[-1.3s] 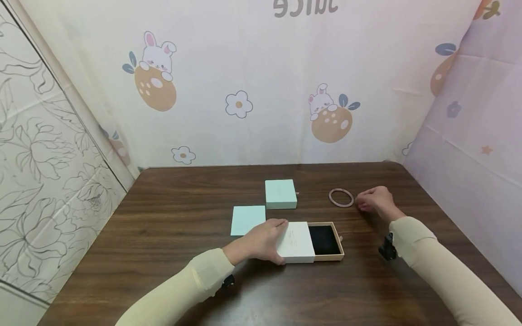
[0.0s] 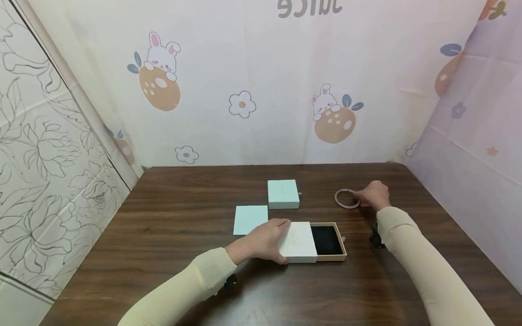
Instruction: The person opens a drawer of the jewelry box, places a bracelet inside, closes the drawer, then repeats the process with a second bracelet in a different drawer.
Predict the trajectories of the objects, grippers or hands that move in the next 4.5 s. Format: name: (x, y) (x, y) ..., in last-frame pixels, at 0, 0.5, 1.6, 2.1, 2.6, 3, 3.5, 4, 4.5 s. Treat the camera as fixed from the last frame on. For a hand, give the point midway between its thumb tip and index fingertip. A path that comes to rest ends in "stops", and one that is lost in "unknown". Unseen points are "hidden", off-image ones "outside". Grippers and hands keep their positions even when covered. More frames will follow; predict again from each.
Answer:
pale pink bangle bracelet: (347, 198) (349, 199) (346, 205) (336, 210) (331, 220) (332, 230) (329, 238) (327, 240) (325, 240)
right hand: (368, 197) (370, 201) (366, 206) (354, 211) (350, 219) (351, 228) (349, 232) (345, 235) (342, 237)

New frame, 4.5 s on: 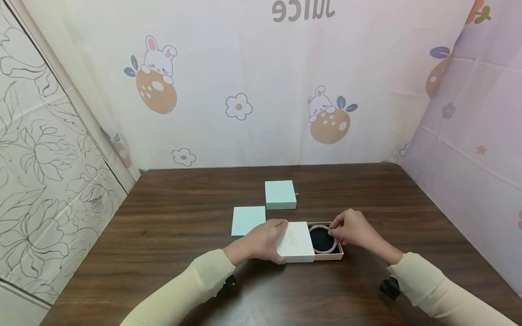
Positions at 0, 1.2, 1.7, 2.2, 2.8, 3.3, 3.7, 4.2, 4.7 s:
right hand: (338, 235) (343, 229) (349, 236) (347, 240) (347, 240) (346, 240) (346, 241) (342, 240) (339, 240)

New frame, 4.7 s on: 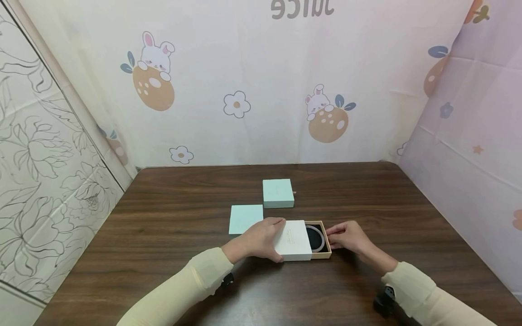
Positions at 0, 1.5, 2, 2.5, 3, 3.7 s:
white jewelry box with sliding drawer: (295, 240) (293, 239) (293, 239) (304, 233) (321, 221) hidden
left hand: (292, 240) (292, 239) (293, 239) (304, 234) (322, 221) unknown
right hand: (336, 239) (316, 239) (315, 237) (326, 230) (343, 218) unknown

